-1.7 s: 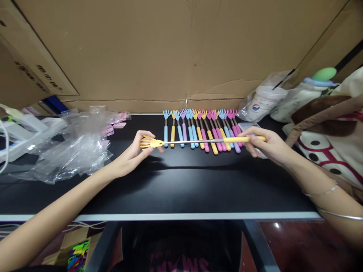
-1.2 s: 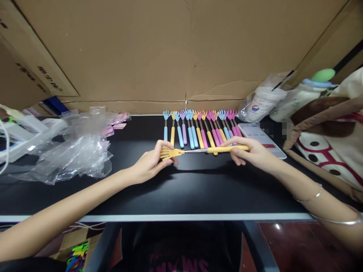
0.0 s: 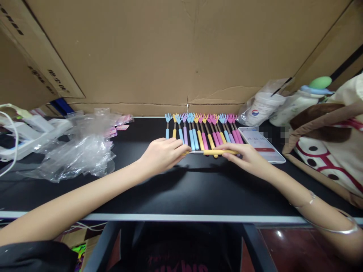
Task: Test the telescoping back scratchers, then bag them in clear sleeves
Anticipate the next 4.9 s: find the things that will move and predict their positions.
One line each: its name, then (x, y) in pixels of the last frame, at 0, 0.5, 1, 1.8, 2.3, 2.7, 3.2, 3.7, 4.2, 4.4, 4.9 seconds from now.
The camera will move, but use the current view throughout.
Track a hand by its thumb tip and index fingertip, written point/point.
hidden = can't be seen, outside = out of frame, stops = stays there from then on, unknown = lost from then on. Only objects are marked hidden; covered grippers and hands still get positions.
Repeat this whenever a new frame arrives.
yellow telescoping back scratcher: (202, 152) (194, 155) (194, 156) (196, 151) (200, 139) (201, 135) (201, 137) (199, 144) (205, 154) (201, 156) (198, 158)
left hand: (186, 152)/(185, 151) (187, 154)/(182, 155) (186, 156)/(179, 156) (173, 154)/(166, 163) (152, 144)/(142, 151) (149, 140)/(141, 147) (138, 140)/(135, 146) (149, 143)/(150, 143) (180, 157)/(175, 156) (186, 158)/(182, 157) (190, 159)/(186, 156)
right hand: (222, 154)/(215, 150) (196, 156)/(196, 154) (196, 158)/(199, 156) (211, 151)/(214, 151) (243, 140)/(245, 142) (249, 136)/(248, 136) (255, 138)/(254, 138) (237, 147)/(239, 145) (215, 151)/(209, 149) (209, 151)/(203, 151) (203, 154)/(197, 153)

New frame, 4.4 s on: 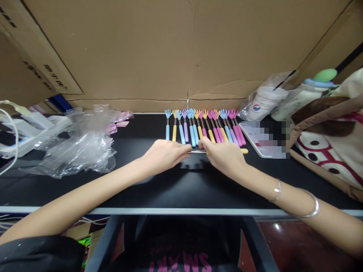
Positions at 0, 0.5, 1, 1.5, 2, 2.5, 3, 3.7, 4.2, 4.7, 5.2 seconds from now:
yellow telescoping back scratcher: (201, 152) (199, 153) (194, 154) (201, 137) (203, 136) (203, 132) (204, 149) (197, 156) (205, 139) (205, 135) (206, 134)
left hand: (187, 154)/(183, 153) (190, 155)/(186, 152) (190, 156)/(181, 154) (148, 137)/(141, 137) (122, 134)/(118, 134) (119, 131)/(120, 129) (179, 150)/(172, 150) (194, 159)/(186, 158) (166, 140)/(160, 141) (128, 135)/(124, 136) (118, 134)/(115, 135)
right hand: (210, 147)/(203, 147) (204, 149)/(198, 148) (193, 155)/(198, 154) (244, 138)/(250, 137) (275, 133)/(276, 131) (281, 135)/(279, 132) (212, 150)/(217, 152) (195, 157)/(200, 156) (225, 139)/(230, 141) (275, 138)/(275, 139) (287, 139)/(288, 140)

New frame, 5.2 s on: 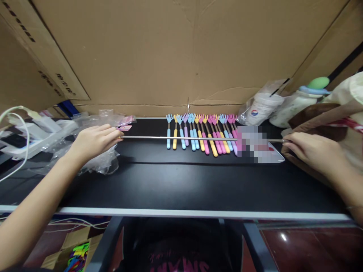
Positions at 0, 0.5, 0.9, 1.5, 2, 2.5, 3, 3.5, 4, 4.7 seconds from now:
yellow telescoping back scratcher: (205, 138) (206, 141) (206, 143) (207, 147) (207, 151) (208, 147) (205, 147) (201, 147) (201, 151) (201, 155)
left hand: (121, 137)/(119, 139) (120, 141)/(114, 138) (119, 139)/(112, 141) (156, 146)/(149, 147) (176, 152)/(167, 155) (167, 143)/(165, 145) (162, 141)/(158, 147) (165, 142)/(160, 147) (175, 147)/(170, 150) (183, 154)/(183, 155)
right hand: (285, 144)/(286, 144) (282, 147)/(290, 148) (284, 151)/(286, 145) (251, 150)/(256, 152) (231, 151)/(236, 154) (233, 148)/(241, 151) (232, 152)/(234, 149) (230, 152)/(230, 150) (218, 155)/(220, 155) (205, 157)/(204, 154)

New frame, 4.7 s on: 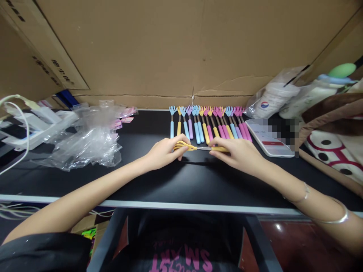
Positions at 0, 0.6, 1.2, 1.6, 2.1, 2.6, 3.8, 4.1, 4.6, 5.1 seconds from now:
yellow telescoping back scratcher: (208, 149) (204, 150) (202, 152) (203, 150) (205, 138) (210, 134) (211, 132) (214, 136) (212, 143) (210, 144)
left hand: (189, 147)/(188, 148) (195, 151)/(187, 150) (195, 154)/(185, 153) (187, 153)/(179, 154) (163, 144)/(152, 149) (161, 135)/(155, 137) (139, 129)/(131, 128) (142, 134)/(135, 136) (178, 147)/(169, 149) (177, 147)/(171, 147)
right hand: (211, 151)/(210, 148) (205, 151)/(209, 150) (203, 154)/(210, 151) (209, 152)/(214, 150) (239, 142)/(243, 147) (253, 137)/(258, 140) (274, 136)/(280, 136) (266, 139)/(273, 138) (226, 141)/(225, 140) (220, 143)/(220, 142)

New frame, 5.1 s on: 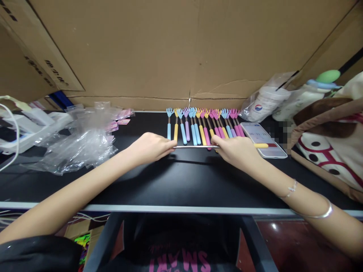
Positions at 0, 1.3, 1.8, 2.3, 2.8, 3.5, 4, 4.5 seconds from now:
yellow telescoping back scratcher: (206, 147) (206, 139) (207, 141) (203, 141) (200, 134) (204, 136) (201, 141) (202, 147)
left hand: (173, 149)/(168, 150) (134, 137)/(127, 138) (134, 139)/(127, 139) (133, 139)/(126, 140) (127, 131)/(120, 130) (128, 136)/(125, 135) (128, 142)/(125, 141) (145, 154)/(139, 154)
right hand: (215, 145)/(216, 144) (251, 142)/(253, 144) (253, 143)/(255, 145) (256, 144)/(261, 146) (268, 141)/(272, 142) (272, 136)/(283, 142) (270, 139)/(279, 143) (264, 135)/(276, 145)

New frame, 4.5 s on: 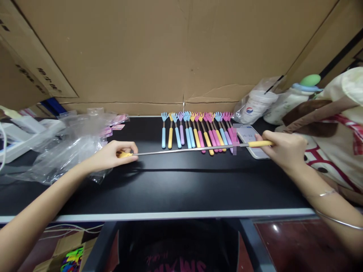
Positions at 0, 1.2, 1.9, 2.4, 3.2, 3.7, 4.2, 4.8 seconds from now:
yellow telescoping back scratcher: (196, 150) (191, 124) (191, 128) (193, 132) (190, 137) (194, 150) (195, 146) (190, 145)
left hand: (139, 158)/(133, 159) (133, 117)/(127, 114) (131, 118)/(128, 118) (131, 121)/(124, 124) (144, 131)/(138, 132) (171, 147)/(162, 145) (166, 142)/(167, 143) (165, 143)/(165, 140)
right hand: (255, 137)/(268, 146) (263, 111)/(264, 120) (258, 117)/(262, 127) (263, 118)/(267, 128) (236, 135)/(241, 137) (219, 152)/(214, 149) (219, 146)/(218, 144) (219, 147)/(220, 142)

